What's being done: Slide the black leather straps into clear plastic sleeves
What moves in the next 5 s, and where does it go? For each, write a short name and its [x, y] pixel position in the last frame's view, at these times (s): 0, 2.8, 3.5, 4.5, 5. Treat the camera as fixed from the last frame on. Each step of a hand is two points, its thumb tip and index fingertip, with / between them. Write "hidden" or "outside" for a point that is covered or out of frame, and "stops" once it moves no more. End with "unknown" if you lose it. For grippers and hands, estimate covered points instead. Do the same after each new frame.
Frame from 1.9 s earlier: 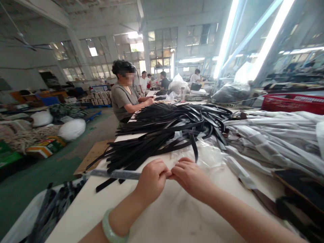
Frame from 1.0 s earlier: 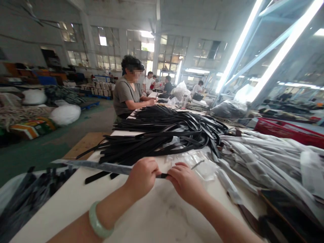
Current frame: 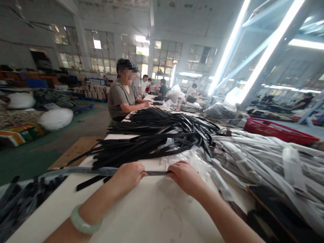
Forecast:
clear plastic sleeve: hidden hidden [170, 165] [140, 182] [171, 171]
right hand: [169, 173]/[172, 177] [169, 173]/[166, 165] [183, 163]/[183, 167] [172, 177]/[165, 165] [166, 168]/[168, 175]

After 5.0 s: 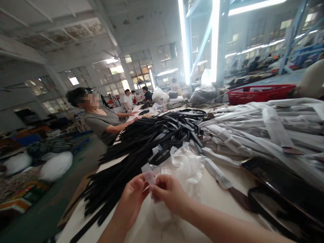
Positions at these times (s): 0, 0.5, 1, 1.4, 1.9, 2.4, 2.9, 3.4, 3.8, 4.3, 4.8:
black leather strap: hidden hidden hidden [123, 163] [157, 166] [164, 166] [166, 169] [163, 170] [164, 172] stops
clear plastic sleeve: [154, 189] [149, 188] outside [103, 240] [140, 207] [154, 209] [154, 209] [154, 213] stops
left hand: [141, 178]/[152, 176] [152, 200]/[145, 204] outside/[145, 241] [105, 218]/[120, 219] [141, 196]/[137, 200] [153, 194]/[146, 201] [156, 197]/[155, 195] [156, 201]/[153, 187] [159, 202]/[152, 191] [159, 201]/[156, 184] [157, 203]/[153, 186]
right hand: [148, 188]/[155, 193] [155, 171]/[156, 174] [113, 188]/[106, 186] [117, 167]/[121, 168] [165, 175]/[171, 182] [160, 188]/[165, 187] [158, 201]/[162, 198] [159, 203]/[164, 203] [160, 205]/[166, 203] [160, 205]/[168, 203] [160, 209]/[167, 205]

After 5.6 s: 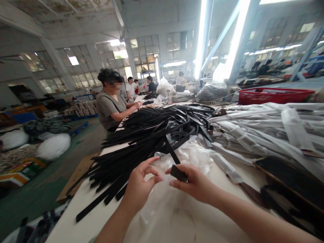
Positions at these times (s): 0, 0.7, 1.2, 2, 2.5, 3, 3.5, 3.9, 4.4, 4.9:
black leather strap: [176, 159] [176, 161] [176, 162] [177, 162] [176, 162] [174, 162] [179, 162] [178, 170] stops
clear plastic sleeve: [158, 192] [166, 195] [168, 201] [146, 190] [168, 186] [168, 191] [151, 186] [159, 198] [165, 192] [164, 200]
left hand: [162, 177]/[159, 159] [163, 181]/[161, 170] [170, 188]/[164, 176] [147, 169]/[146, 158] [167, 174]/[162, 159] [171, 180]/[165, 165] [154, 169]/[151, 158] [163, 175]/[162, 159] [164, 174]/[154, 156] [166, 182]/[160, 171]
right hand: [170, 185]/[169, 180] [169, 183]/[177, 188] [167, 190]/[182, 188] [173, 192]/[169, 184] [169, 182]/[180, 190] [168, 193]/[178, 192] [175, 207]/[170, 188] [163, 186]/[160, 196] [160, 184]/[169, 187] [161, 191]/[169, 201]

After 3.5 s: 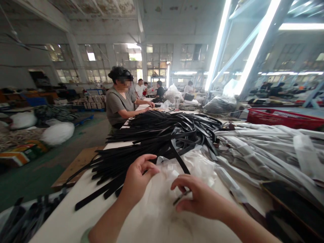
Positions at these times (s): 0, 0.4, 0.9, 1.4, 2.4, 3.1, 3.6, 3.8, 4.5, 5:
black leather strap: [184, 168] [185, 175] stops
clear plastic sleeve: [154, 187] [163, 199] [168, 195] [166, 203] [167, 201] [169, 209] [169, 209] [168, 208] [166, 212] [173, 200]
left hand: [159, 171]/[157, 159] [170, 177]/[169, 162] [171, 177]/[160, 158] [170, 186]/[165, 173] [177, 189]/[163, 190] [171, 200]/[171, 202] [169, 198]/[173, 194] [167, 199]/[172, 192] [171, 200]/[170, 193] [174, 191]/[176, 180]
right hand: [177, 213]/[173, 192] [169, 188]/[163, 198] [164, 186]/[172, 191] [164, 194]/[170, 205] [166, 196]/[170, 203] [167, 204]/[179, 211] [168, 205]/[180, 208] [167, 206]/[177, 209] [168, 209]/[173, 212] [170, 184]/[172, 197]

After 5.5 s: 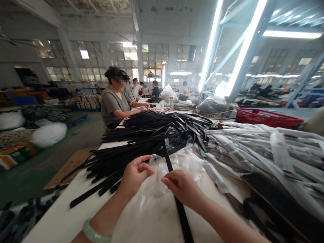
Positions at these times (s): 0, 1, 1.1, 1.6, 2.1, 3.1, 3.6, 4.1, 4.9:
black leather strap: [170, 167] [160, 139] [159, 135] [160, 136] [158, 138] [157, 163] [158, 158] [168, 162] [177, 164]
clear plastic sleeve: [156, 182] [135, 179] [135, 181] [137, 181] [139, 182] [129, 206] hidden hidden [98, 175]
left hand: [155, 170]/[151, 158] [137, 163]/[140, 152] [138, 165]/[142, 152] [140, 167]/[144, 154] [141, 168]/[143, 154] [147, 187]/[138, 198] unknown
right hand: [162, 181]/[169, 192] [160, 143]/[163, 142] [153, 140]/[157, 139] [154, 145]/[159, 148] [148, 153]/[154, 156] [156, 147]/[148, 151] [175, 132]/[168, 135] [195, 122]/[193, 123] [154, 169]/[155, 172]

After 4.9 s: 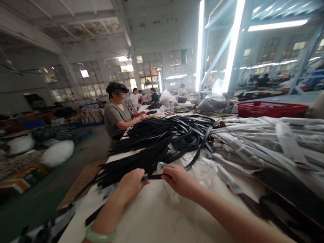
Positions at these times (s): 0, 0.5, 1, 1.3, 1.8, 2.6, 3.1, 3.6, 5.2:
black leather strap: [185, 169] [184, 167] [188, 174] [171, 175] [162, 180] [162, 173] [147, 182] [136, 185] outside
clear plastic sleeve: [109, 189] [118, 187] [121, 186] [117, 187] [112, 191] [105, 189] [116, 187] [117, 188] outside
left hand: [148, 182]/[144, 181] [158, 186]/[152, 187] [149, 181]/[151, 185] [147, 179]/[147, 183] [147, 177]/[148, 179] [145, 180]/[139, 180] [151, 181]/[151, 181] [152, 183]/[153, 184] outside
right hand: [163, 177]/[163, 180] [160, 183]/[163, 186] [167, 182]/[164, 182] [170, 179]/[168, 181] [164, 182]/[167, 184] [171, 175]/[171, 169] [162, 182]/[161, 173] [165, 187]/[161, 174] [166, 191]/[162, 183]

